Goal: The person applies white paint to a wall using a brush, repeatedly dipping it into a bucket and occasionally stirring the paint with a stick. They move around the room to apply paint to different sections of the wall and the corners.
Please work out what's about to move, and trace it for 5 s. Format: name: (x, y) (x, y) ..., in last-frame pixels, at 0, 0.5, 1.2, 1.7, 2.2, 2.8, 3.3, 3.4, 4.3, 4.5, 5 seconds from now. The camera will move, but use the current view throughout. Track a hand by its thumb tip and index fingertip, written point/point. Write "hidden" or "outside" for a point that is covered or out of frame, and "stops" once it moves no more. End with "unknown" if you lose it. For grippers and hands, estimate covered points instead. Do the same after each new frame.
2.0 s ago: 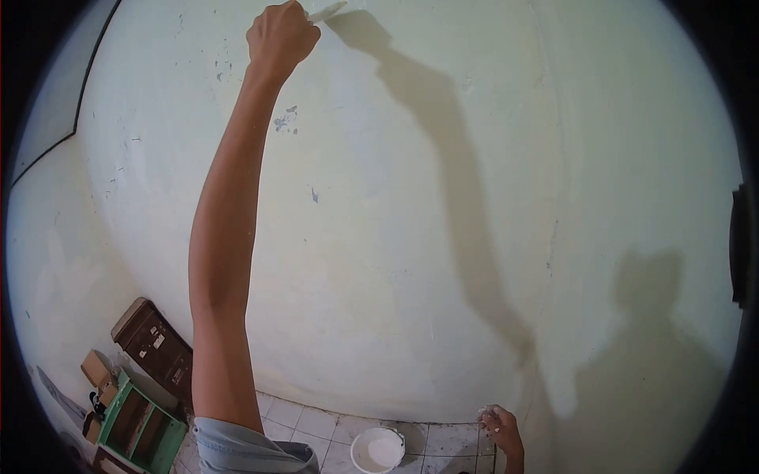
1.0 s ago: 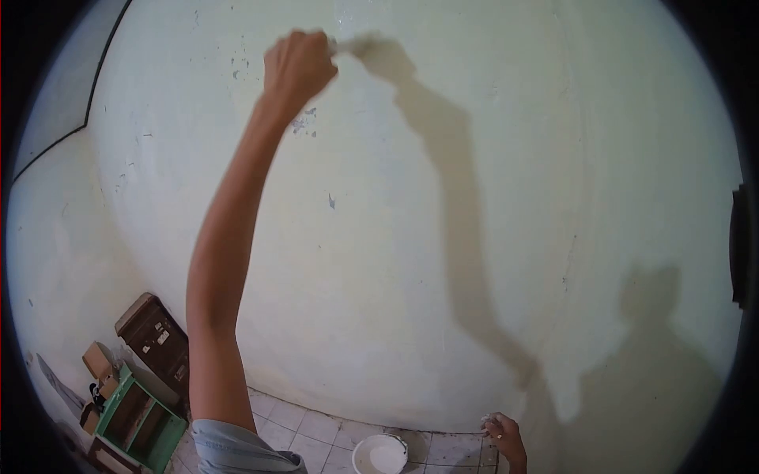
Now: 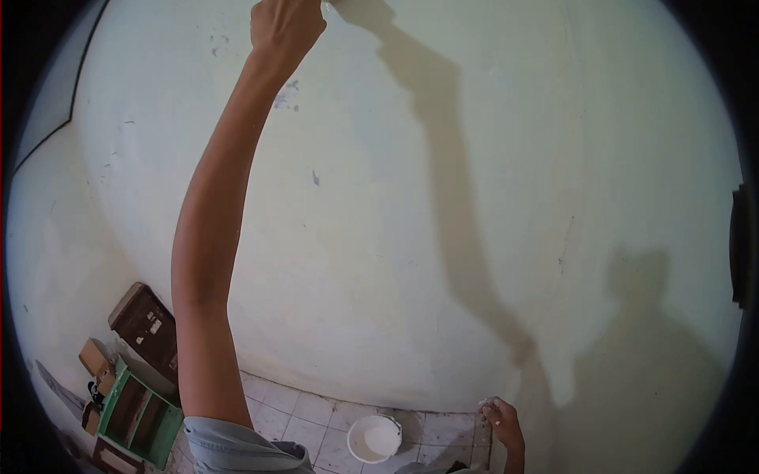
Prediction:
white paint-covered paintbrush: (325, 2) (428, 327) (371, 114) (423, 321) (384, 144) (426, 415) (377, 472) outside (433, 329) (437, 373) (418, 337)
left hand: (304, 19)/(309, 7) (417, 348)/(418, 337) (354, 141)/(356, 134) (410, 331)/(411, 332) (366, 186)/(373, 155) (418, 428)/(414, 424) outside outside (433, 344)/(434, 345) (435, 384)/(435, 389) (416, 349)/(420, 351)
right hand: (488, 408)/(485, 406) (471, 409)/(467, 405) (479, 410)/(476, 407) (470, 412)/(466, 407) (480, 418)/(478, 416) (486, 440)/(484, 435) outside outside (469, 414)/(465, 411) (465, 408)/(461, 406) (465, 422)/(463, 423)

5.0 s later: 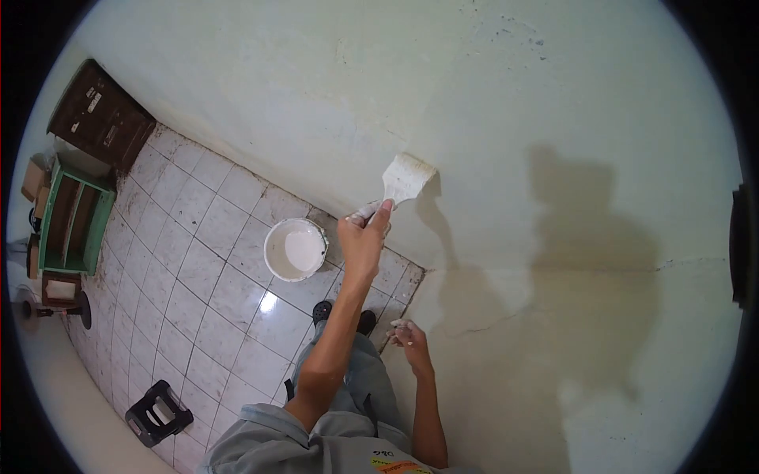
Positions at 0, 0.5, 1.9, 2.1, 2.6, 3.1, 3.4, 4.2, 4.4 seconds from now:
white paint-covered paintbrush: (402, 182) (382, 224) (374, 232) (372, 240) (377, 235) (387, 224) (370, 242) (383, 223) (376, 232)
left hand: (389, 204)/(394, 210) (373, 232)/(370, 242) (367, 241)/(368, 247) (366, 248)/(366, 255) (372, 240)/(371, 247) (379, 237)/(383, 238) (366, 247)/(365, 253) (375, 234)/(380, 234) (371, 241)/(374, 244)
right hand: (399, 328)/(395, 325) (336, 393)/(343, 383) (367, 288)/(377, 281) (381, 268)/(390, 265) (388, 273)/(396, 272) (386, 277)/(394, 279) (381, 281)/(391, 281) (380, 286)/(390, 284) (376, 300)/(385, 296)

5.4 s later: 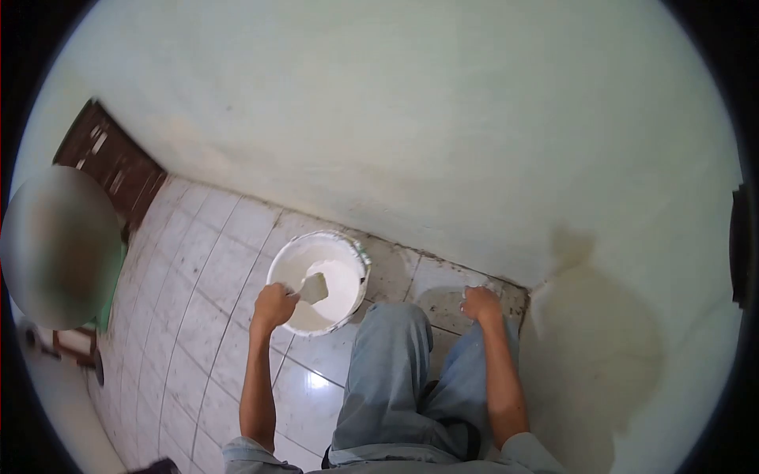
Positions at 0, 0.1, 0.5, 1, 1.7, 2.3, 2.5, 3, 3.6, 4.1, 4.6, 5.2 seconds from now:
white paint-covered paintbrush: (311, 290) (307, 295) (291, 282) (330, 282) (304, 267) (294, 272) (300, 289) (323, 291) (340, 259) (311, 271) (313, 272) (444, 271)
left hand: (296, 298)/(289, 299) (292, 299)/(283, 301) (272, 275)/(266, 279) (318, 280)/(318, 279) (284, 261)/(285, 260) (283, 265)/(282, 265) (285, 277)/(285, 279) (315, 287)/(314, 285) (329, 259)/(325, 266) (293, 266)/(286, 265) (296, 279)/(296, 288) (437, 291)/(438, 290)
right hand: (463, 305)/(470, 297) (454, 299)/(460, 291) (438, 287)/(442, 280) (427, 291)/(430, 286) (397, 287)/(399, 284) (391, 290)/(396, 285) (393, 289)/(397, 286) (394, 288)/(398, 285) (400, 284)/(405, 283) (399, 280)/(401, 274) (465, 297)/(463, 286) (470, 349)/(469, 347)

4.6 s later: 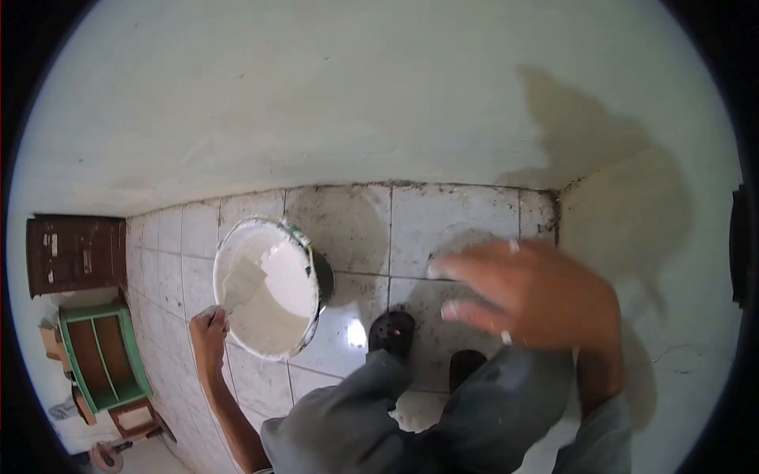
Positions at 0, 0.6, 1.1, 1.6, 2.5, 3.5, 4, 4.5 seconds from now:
white paint-covered paintbrush: (238, 289) (422, 211) (422, 174) (418, 101) (431, 178) (417, 191) hidden (413, 209)
left hand: (221, 312)/(228, 322) (421, 245)/(424, 241) (424, 205)/(421, 201) (413, 155)/(419, 155) (422, 194)/(429, 200) (411, 204)/(413, 214) (301, 21)/outside (406, 227)/(409, 235)
right hand: (458, 306)/(449, 272) (497, 306)/(496, 300) (502, 301)/(503, 292) (500, 291)/(497, 280) (500, 286)/(499, 278) (500, 283)/(499, 274) (482, 269)/(481, 259) (504, 281)/(503, 270)

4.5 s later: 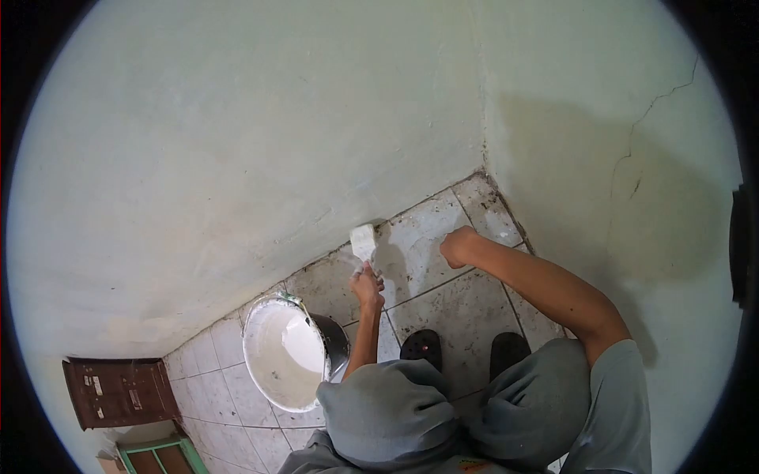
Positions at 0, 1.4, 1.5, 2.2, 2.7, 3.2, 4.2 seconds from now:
white paint-covered paintbrush: (364, 246) (376, 236) (370, 224) (377, 215) (366, 202) (300, 164) (66, 115)
left hand: (366, 262)/(371, 267) (378, 249)/(382, 256) (371, 237)/(375, 244) (384, 235)/(390, 243) (366, 219)/(372, 220) (310, 191)/(318, 194) (65, 165)/(79, 150)

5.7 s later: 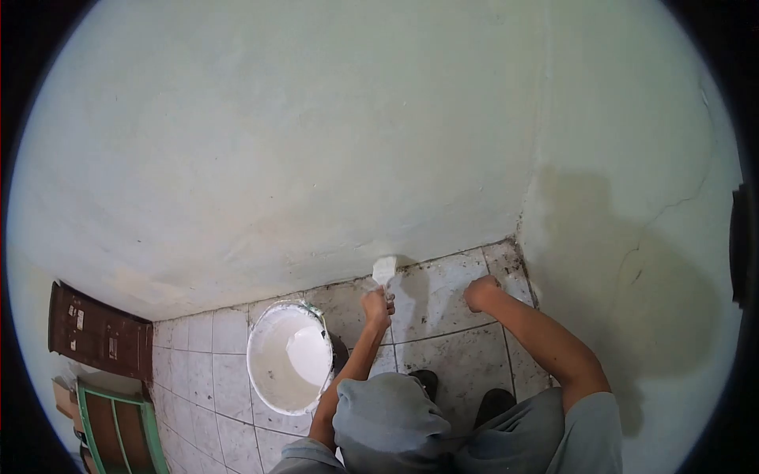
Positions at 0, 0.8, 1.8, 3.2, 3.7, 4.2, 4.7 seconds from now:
white paint-covered paintbrush: (383, 274) (315, 160) (349, 137) (418, 219) (408, 271) (250, 111) (399, 283)
left hand: (381, 284)/(383, 288) (317, 199)/(324, 195) (344, 179)/(360, 169) (416, 242)/(421, 243) (399, 279)/(407, 279) (240, 167)/(260, 141) (392, 292)/(399, 295)
right hand: (480, 307)/(481, 300) (468, 303)/(468, 297) (466, 307)/(467, 300) (477, 305)/(480, 301) (476, 297)/(479, 293) (469, 296)/(473, 290) (483, 294)/(484, 288)

